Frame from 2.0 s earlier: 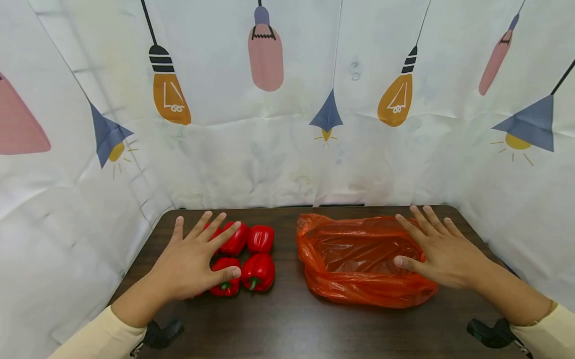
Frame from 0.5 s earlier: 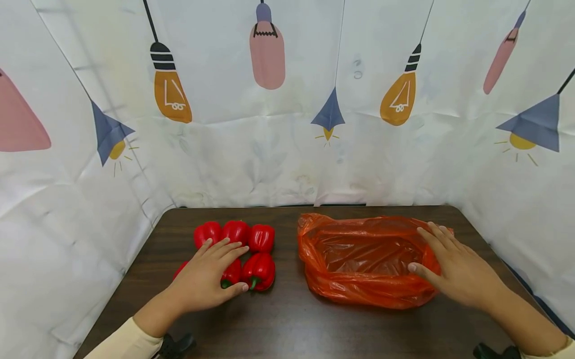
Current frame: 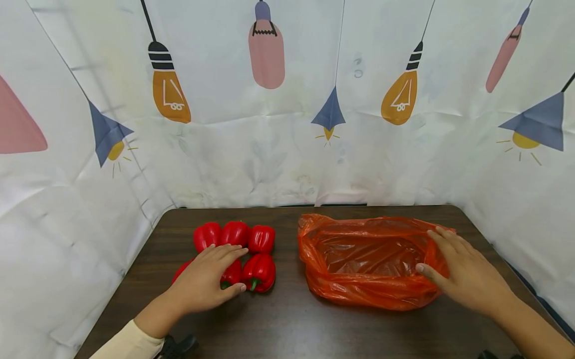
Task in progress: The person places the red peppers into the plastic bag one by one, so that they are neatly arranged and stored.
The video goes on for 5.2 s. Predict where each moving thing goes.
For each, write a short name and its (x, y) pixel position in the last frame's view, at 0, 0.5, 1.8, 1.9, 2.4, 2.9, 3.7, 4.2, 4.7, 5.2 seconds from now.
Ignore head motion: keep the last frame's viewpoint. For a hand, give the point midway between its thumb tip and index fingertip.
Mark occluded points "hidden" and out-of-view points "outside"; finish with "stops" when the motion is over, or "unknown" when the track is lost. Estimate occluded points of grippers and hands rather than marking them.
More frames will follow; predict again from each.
red bell pepper: (183, 271) (183, 271) (183, 271) (183, 271) (183, 271) (183, 271) (194, 276) (194, 276) (192, 269) (206, 259)
left hand: (235, 272) (219, 271) (186, 277) (185, 277) (185, 280) (182, 281) (181, 279) (179, 279) (174, 273) (189, 264)
right hand: (419, 250) (433, 253) (454, 268) (454, 270) (448, 275) (445, 273) stops

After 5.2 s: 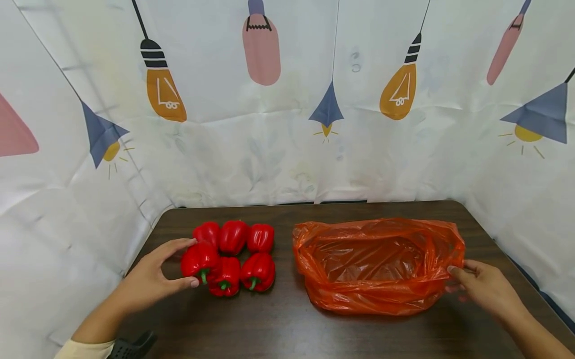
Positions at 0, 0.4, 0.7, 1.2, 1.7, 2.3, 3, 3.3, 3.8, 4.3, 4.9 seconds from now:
red bell pepper: (200, 261) (223, 261) (239, 260) (267, 260) (287, 260) (308, 261) (325, 255) (336, 256) (342, 252) (340, 246) (340, 242)
left hand: (186, 265) (208, 263) (225, 263) (254, 263) (274, 261) (298, 262) (315, 256) (326, 256) (332, 251) (331, 245) (331, 239)

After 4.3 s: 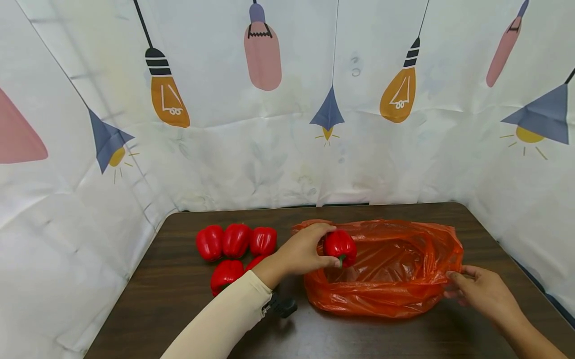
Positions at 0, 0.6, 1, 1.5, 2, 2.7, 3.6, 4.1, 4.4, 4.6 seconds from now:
red bell pepper: (340, 248) (340, 244) (338, 242) (334, 242) (331, 240) stops
left hand: (331, 247) (331, 242) (330, 239) (327, 240) (328, 240) (315, 244) (267, 252) (239, 257) (219, 250) (210, 248)

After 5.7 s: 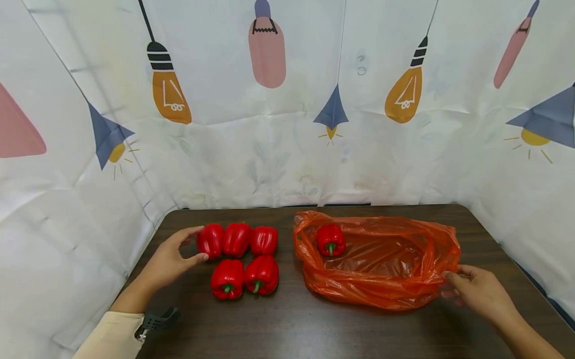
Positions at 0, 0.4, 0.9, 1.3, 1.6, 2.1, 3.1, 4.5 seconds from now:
red bell pepper: (210, 241) (210, 241) (210, 241) (210, 241) (210, 241) (210, 241) (211, 241) (223, 230)
left hand: (192, 244) (192, 245) (192, 248) (191, 248) (191, 248) (191, 248) (196, 245) (206, 234)

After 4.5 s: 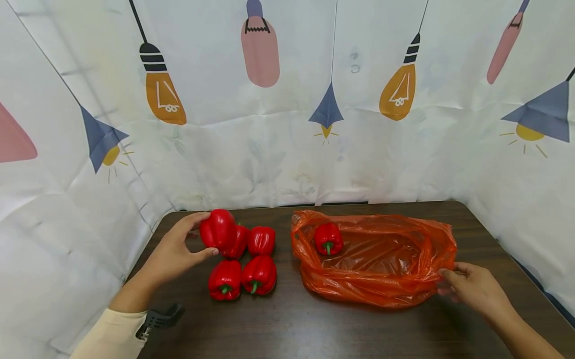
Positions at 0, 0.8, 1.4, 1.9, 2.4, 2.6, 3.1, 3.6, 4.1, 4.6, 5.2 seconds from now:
red bell pepper: (218, 230) (255, 238) (280, 244) (306, 246) (328, 246) (331, 247) (330, 251) (331, 264) stops
left hand: (202, 235) (238, 245) (266, 249) (294, 253) (319, 253) (322, 253) (322, 258) (323, 270) (318, 269) (312, 266) (266, 262)

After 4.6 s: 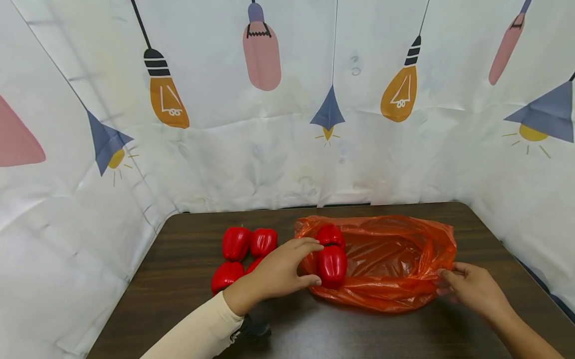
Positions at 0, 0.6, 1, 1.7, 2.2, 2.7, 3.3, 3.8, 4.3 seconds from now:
red bell pepper: (226, 277) (226, 277) (226, 277) (226, 277) (226, 277) (225, 282) (224, 278) (229, 263) (248, 260)
left hand: (313, 267) (267, 263) (243, 257) (217, 265) (217, 280) (217, 282) (214, 280) (217, 267) (239, 262)

